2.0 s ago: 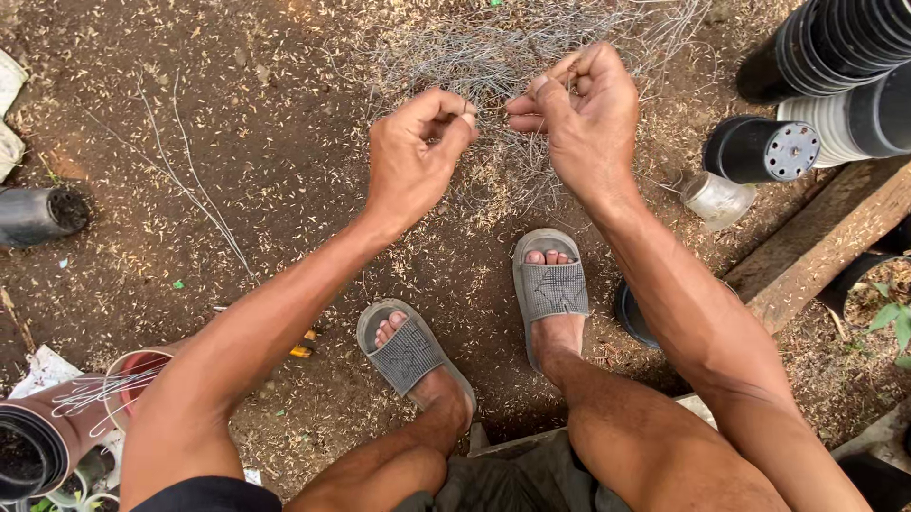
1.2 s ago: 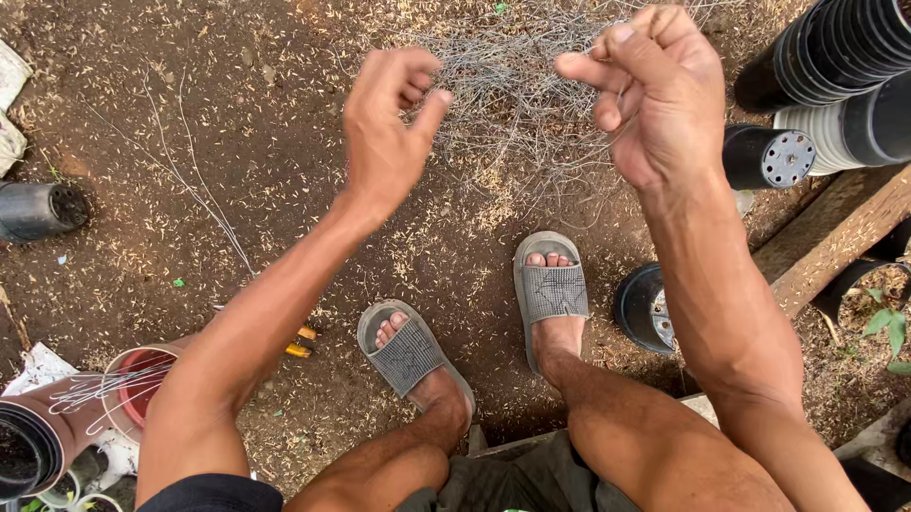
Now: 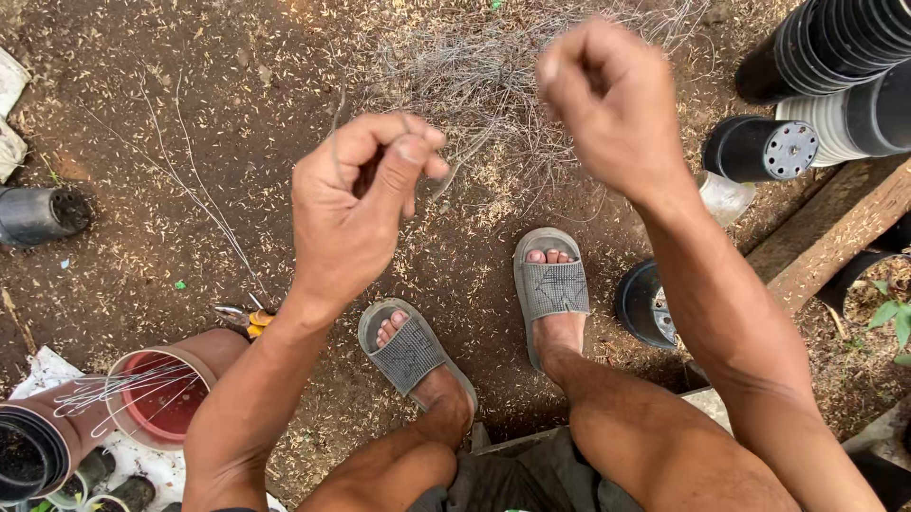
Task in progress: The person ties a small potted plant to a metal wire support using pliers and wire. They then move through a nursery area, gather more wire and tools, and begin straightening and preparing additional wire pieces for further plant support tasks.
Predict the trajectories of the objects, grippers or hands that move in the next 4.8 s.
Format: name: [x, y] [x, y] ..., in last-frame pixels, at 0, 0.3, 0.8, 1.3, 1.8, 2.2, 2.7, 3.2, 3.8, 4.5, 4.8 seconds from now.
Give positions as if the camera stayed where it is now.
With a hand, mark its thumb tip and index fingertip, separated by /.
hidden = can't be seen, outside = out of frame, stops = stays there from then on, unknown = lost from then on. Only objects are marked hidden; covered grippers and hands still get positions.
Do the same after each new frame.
thin metal wire strands: [406, 131] [402, 123] [436, 137] [38, 282] [422, 183] [384, 194] [403, 237] [301, 227] [275, 238] [271, 237] [264, 244]
tangled pile of wire: [512, 78] [512, 78] [534, 64] [544, 43] [474, 68] stops
left hand: [413, 146]/[428, 146] [405, 132]/[420, 130] [395, 119]/[410, 125] outside [393, 185]/[403, 183] [364, 215]/[374, 186] [394, 211]/[402, 204] [193, 209]/[208, 209] [107, 216]/[128, 218] [83, 214]/[108, 218] [105, 214]/[139, 223]
right hand: [551, 63]/[548, 80] [521, 158]/[520, 150] [495, 144]/[494, 155] [556, 120]/[580, 97] [523, 149]/[529, 128] [411, 181]/[404, 184] [410, 224]/[407, 232] [428, 252]/[421, 257] [475, 267]/[460, 278] [491, 290]/[492, 298] [492, 284]/[500, 296]

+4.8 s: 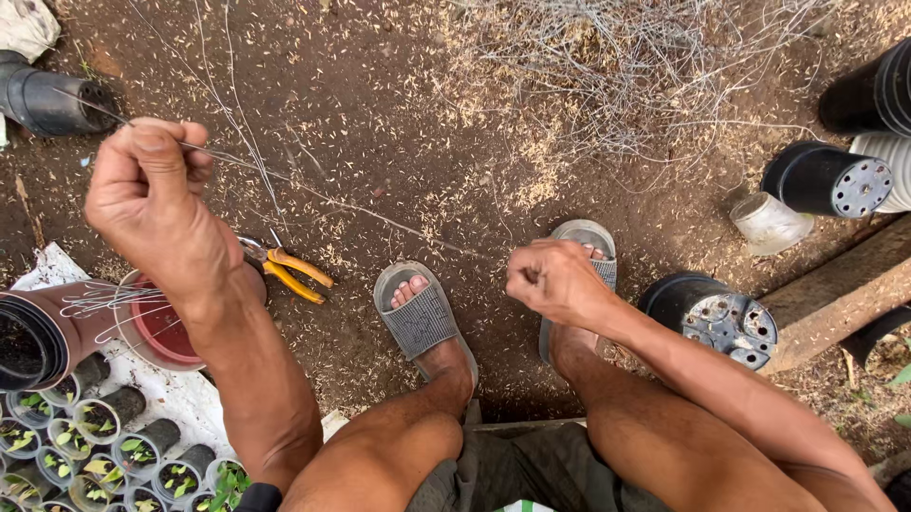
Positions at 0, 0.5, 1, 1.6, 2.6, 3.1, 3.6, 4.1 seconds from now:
thin metal wire strands: [306, 189] [352, 193] [363, 175] [322, 173] [304, 187] [280, 185] [297, 196] [301, 195]
left hand: [150, 124]/[183, 141] [269, 141]/[284, 142] [259, 117]/[274, 121] [167, 103]/[188, 104] [109, 96]/[149, 106] [74, 135]/[115, 138] [69, 137]/[112, 145] [89, 128]/[129, 136]
right hand: [523, 274]/[529, 288] [521, 220]/[525, 201] [512, 221]/[495, 214] [528, 250]/[511, 238] [511, 280]/[506, 284] [507, 239]/[498, 230] [497, 244]/[497, 240] [495, 247]/[493, 247]

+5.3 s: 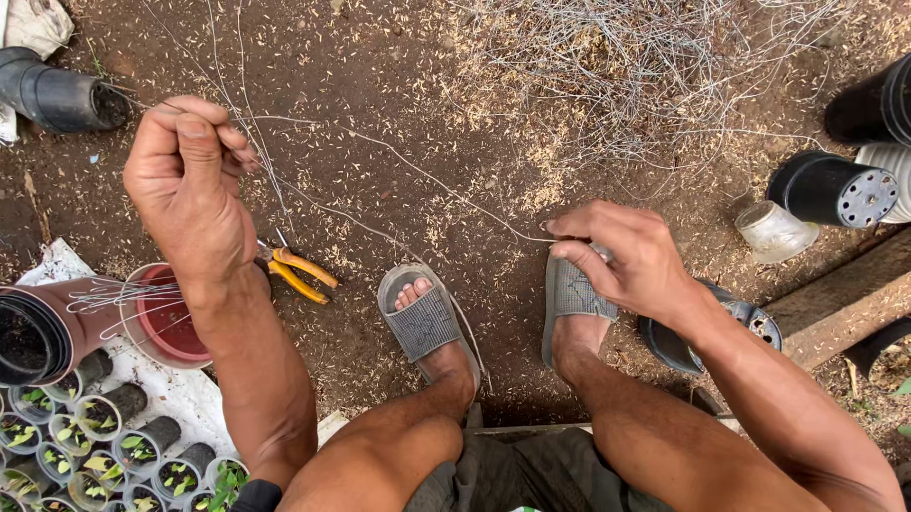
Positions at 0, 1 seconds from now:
thin metal wire strands: [320, 164] [300, 196]
left hand: [188, 111]/[218, 129] [146, 130]/[179, 136]
right hand: [553, 249]/[555, 231] [497, 280]/[493, 293]

